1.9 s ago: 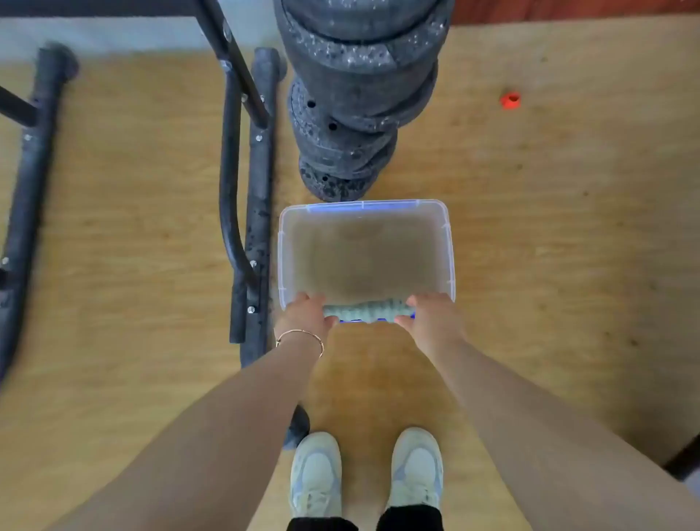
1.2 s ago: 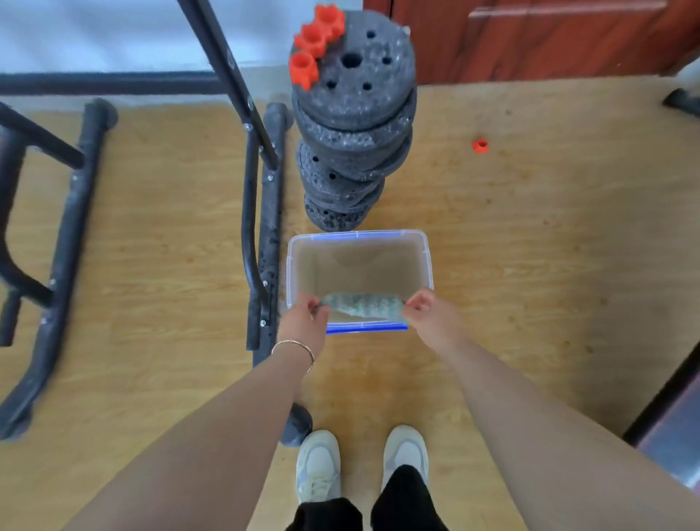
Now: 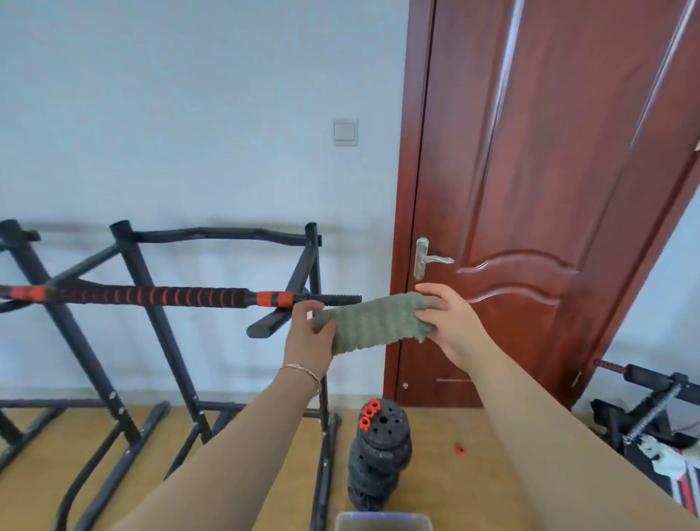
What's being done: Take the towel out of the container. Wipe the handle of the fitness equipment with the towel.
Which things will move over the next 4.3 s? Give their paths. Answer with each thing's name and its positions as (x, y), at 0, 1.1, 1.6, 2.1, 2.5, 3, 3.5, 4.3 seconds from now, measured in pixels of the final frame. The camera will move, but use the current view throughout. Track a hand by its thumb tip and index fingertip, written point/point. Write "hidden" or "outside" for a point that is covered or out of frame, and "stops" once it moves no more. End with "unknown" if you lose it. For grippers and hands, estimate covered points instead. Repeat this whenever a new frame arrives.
green striped towel: (374, 322) (346, 311) (344, 307) (334, 310) (328, 313) (324, 312) (312, 294) (325, 311)
black and orange barbell bar: (148, 296) (148, 296) (148, 296) (148, 296) (149, 291) (145, 291) (135, 289) (144, 289)
left hand: (330, 321)/(327, 308) (328, 324)/(325, 314) (325, 284)/(321, 284) (303, 295)/(304, 290) (303, 292)/(304, 289) (298, 293)/(281, 293) (290, 294)/(273, 293) (288, 300)/(269, 295)
right hand: (419, 318)/(415, 295) (340, 276)/(339, 289) (343, 275)/(339, 274) (321, 302)/(339, 301) (309, 303)/(324, 302) (306, 293)/(320, 300) (302, 302)/(326, 293) (296, 294)/(322, 308)

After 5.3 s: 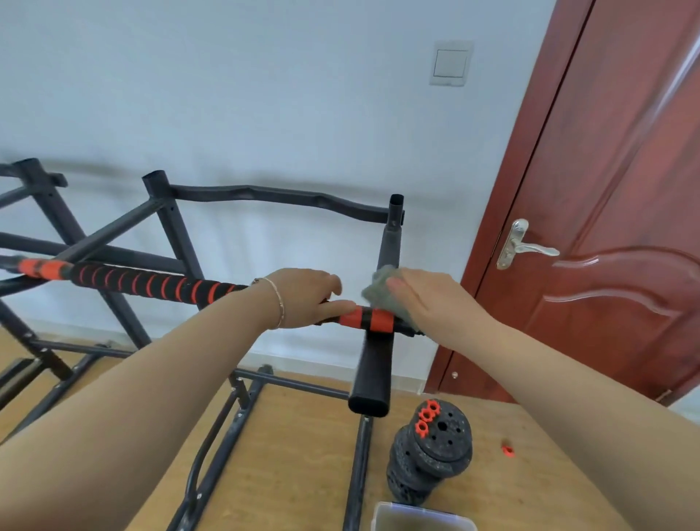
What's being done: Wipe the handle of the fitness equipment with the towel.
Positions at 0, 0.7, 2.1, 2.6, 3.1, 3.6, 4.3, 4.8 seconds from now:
green striped towel: (385, 293) (366, 314) (293, 317) (306, 310) (285, 304) (287, 314) (304, 308) (276, 314)
black and orange barbell bar: (175, 288) (168, 284) (166, 285) (180, 289) (180, 289) (180, 289) (192, 287) (187, 287)
left hand: (358, 304)/(340, 293) (330, 320)/(315, 300) (261, 305)/(249, 294) (277, 298)/(281, 298) (246, 312)/(250, 306) (264, 316)/(269, 327) (308, 321)/(294, 295) (269, 328)/(257, 302)
right hand: (385, 277)/(387, 296) (358, 292)/(370, 310) (277, 301)/(307, 308) (316, 278)/(332, 300) (295, 264)/(296, 272) (301, 286)/(317, 298) (315, 290)/(337, 318) (313, 305)/(318, 292)

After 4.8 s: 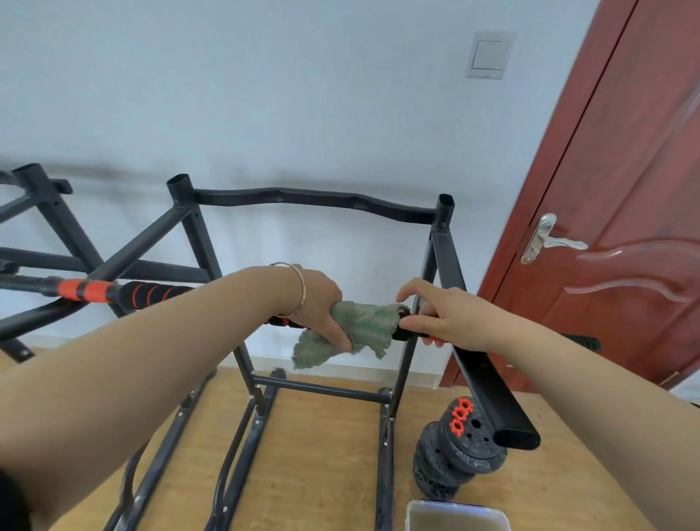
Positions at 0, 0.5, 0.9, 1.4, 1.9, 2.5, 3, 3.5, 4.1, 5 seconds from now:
green striped towel: (352, 331) (343, 327) (371, 326) (338, 343) (322, 331) (313, 331) (311, 331) (308, 332) (311, 328) (313, 318)
left hand: (352, 348)/(326, 318) (305, 307)/(272, 315) (384, 342)/(368, 312) (376, 326)/(338, 327) (355, 314)/(340, 314) (341, 334)/(321, 314) (342, 343)/(323, 330) (355, 302)/(320, 328) (356, 301)/(310, 320) (313, 285)/(297, 292)
right hand: (399, 321)/(397, 305) (396, 319)/(398, 313) (395, 317)/(407, 314) (400, 318)/(394, 315) (398, 319)/(396, 314) (356, 310)/(380, 329) (354, 332)/(375, 333) (359, 343)/(381, 328) (360, 346)/(392, 324) (334, 323)/(364, 323)

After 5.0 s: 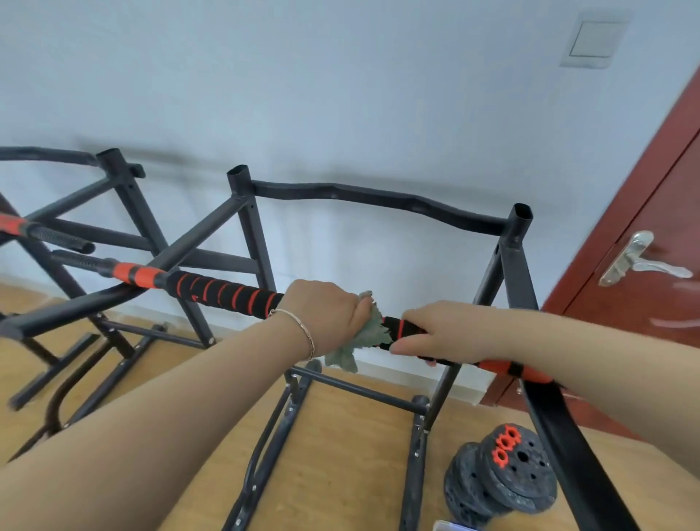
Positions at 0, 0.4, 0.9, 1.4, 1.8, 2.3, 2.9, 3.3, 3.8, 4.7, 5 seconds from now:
green striped towel: (362, 333) (355, 325) (347, 323) (335, 316) (330, 305) (317, 301) (274, 294) (279, 307) (286, 307) (278, 305) (272, 308)
black and orange barbell bar: (317, 315) (307, 314) (306, 311) (299, 305) (293, 296) (287, 294) (286, 296) (286, 296) (288, 298) (285, 297) (281, 298)
left hand: (366, 297)/(347, 301) (337, 308)/(342, 290) (335, 304)/(336, 288) (311, 304)/(327, 281) (310, 323)/(326, 273) (324, 287)/(317, 267) (250, 255)/(234, 227) (302, 280)/(301, 263) (300, 272)/(274, 291) (295, 277)/(265, 289) (297, 281)/(260, 295)
right hand: (386, 343)/(418, 346) (376, 318)/(403, 347) (368, 322)/(397, 341) (361, 312)/(382, 332) (346, 278)/(374, 315) (334, 307)/(336, 303) (338, 260)/(340, 255) (332, 273)/(345, 280) (338, 289)/(358, 310) (319, 288)/(365, 322) (309, 293)/(362, 312)

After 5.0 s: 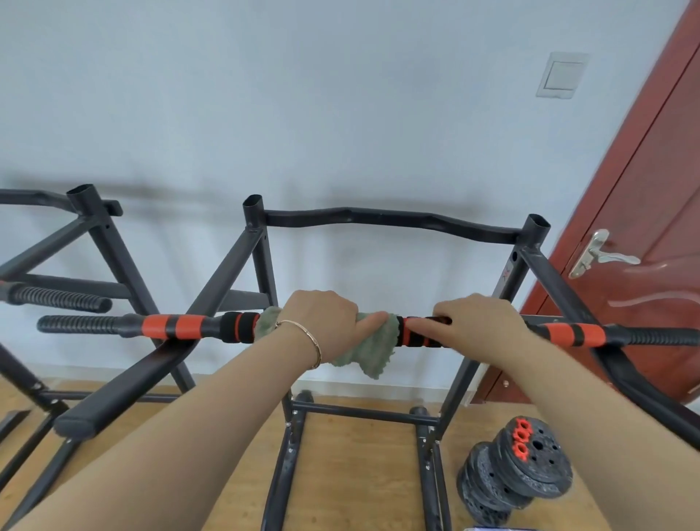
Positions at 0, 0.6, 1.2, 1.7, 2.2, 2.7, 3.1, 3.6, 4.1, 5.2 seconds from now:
green striped towel: (359, 343) (349, 342) (346, 340) (338, 318) (347, 330) (357, 355) (361, 349) (357, 350) (354, 343) (361, 341)
black and orange barbell bar: (374, 331) (377, 328) (378, 332) (375, 331) (375, 331) (376, 333) (382, 325) (382, 329) (388, 324) (393, 327)
left hand: (386, 310)/(337, 331) (371, 312)/(320, 330) (344, 296)/(317, 326) (342, 274)/(330, 276) (315, 282)/(310, 268) (385, 330)/(384, 321) (378, 303)/(361, 305) (364, 308)/(339, 316) (373, 294)/(338, 317) (367, 321)/(356, 309)
right hand: (406, 321)/(447, 333) (397, 320)/(435, 330) (396, 334)/(427, 330) (384, 317)/(387, 324) (415, 272)/(409, 270) (413, 307)/(432, 317) (406, 308)/(445, 329) (411, 336)/(439, 326) (403, 335)/(436, 327) (395, 329)/(430, 329)

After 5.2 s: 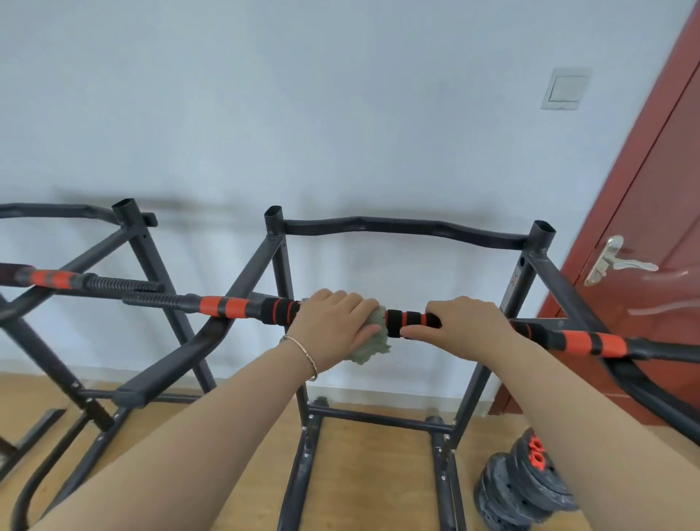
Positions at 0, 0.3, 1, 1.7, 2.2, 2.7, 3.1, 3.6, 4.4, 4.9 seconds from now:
green striped towel: (371, 337) (370, 333) (354, 334) (340, 329) (283, 334) (263, 331) (266, 330) (269, 298) (345, 318) (323, 320)
left hand: (375, 318)/(366, 308) (380, 308)/(353, 310) (353, 313)/(339, 310) (334, 308)/(319, 302) (327, 313)/(296, 314) (298, 311)/(273, 309) (294, 294)/(269, 315) (278, 255)/(261, 269) (312, 286)/(305, 281) (291, 302)/(267, 310)
right hand: (402, 325)/(435, 327) (408, 308)/(416, 318) (387, 305)/(410, 320) (368, 299)/(398, 315) (367, 322)/(403, 326) (332, 303)/(341, 300) (313, 317)/(346, 317) (287, 299)/(297, 306) (394, 266)/(394, 260) (302, 331)/(337, 306)

